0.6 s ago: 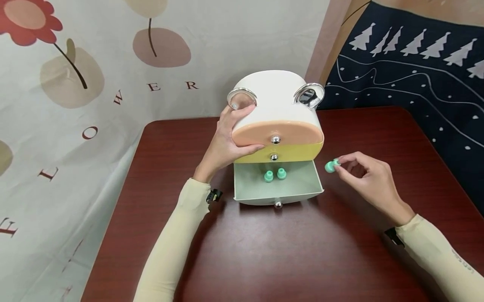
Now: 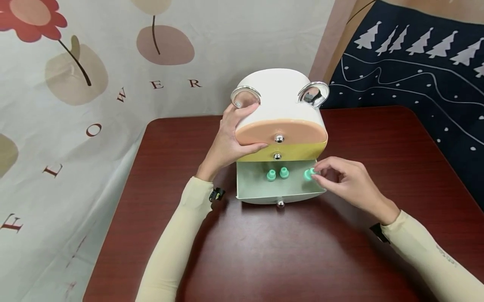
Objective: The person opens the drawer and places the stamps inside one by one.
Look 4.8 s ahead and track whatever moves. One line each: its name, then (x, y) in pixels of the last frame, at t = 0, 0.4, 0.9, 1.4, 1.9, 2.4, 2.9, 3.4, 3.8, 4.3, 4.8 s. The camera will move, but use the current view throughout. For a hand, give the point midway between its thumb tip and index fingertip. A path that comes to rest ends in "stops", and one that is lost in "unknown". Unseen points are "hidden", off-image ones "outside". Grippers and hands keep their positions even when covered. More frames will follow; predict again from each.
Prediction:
small green stamp: (309, 174) (286, 185) (276, 186) (277, 181) (277, 181) (277, 181) (277, 181) hidden hidden hidden hidden
pale green drawer with silver knob: (281, 185) (281, 185) (281, 185) (281, 185) (281, 185) (281, 185) (279, 178) (277, 170) (277, 165) stops
right hand: (308, 178) (285, 187) (275, 186) (280, 182) (281, 207) (273, 209) (270, 195) (267, 180) (266, 171) (264, 168) (261, 169)

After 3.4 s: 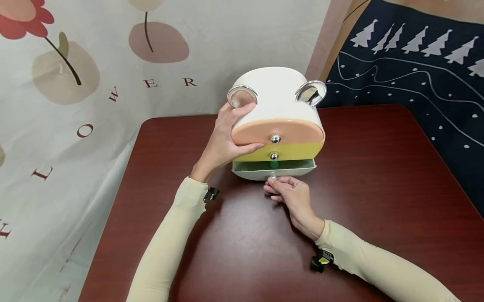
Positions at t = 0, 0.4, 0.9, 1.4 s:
right hand: (264, 180) (263, 171) (261, 168) (258, 169)

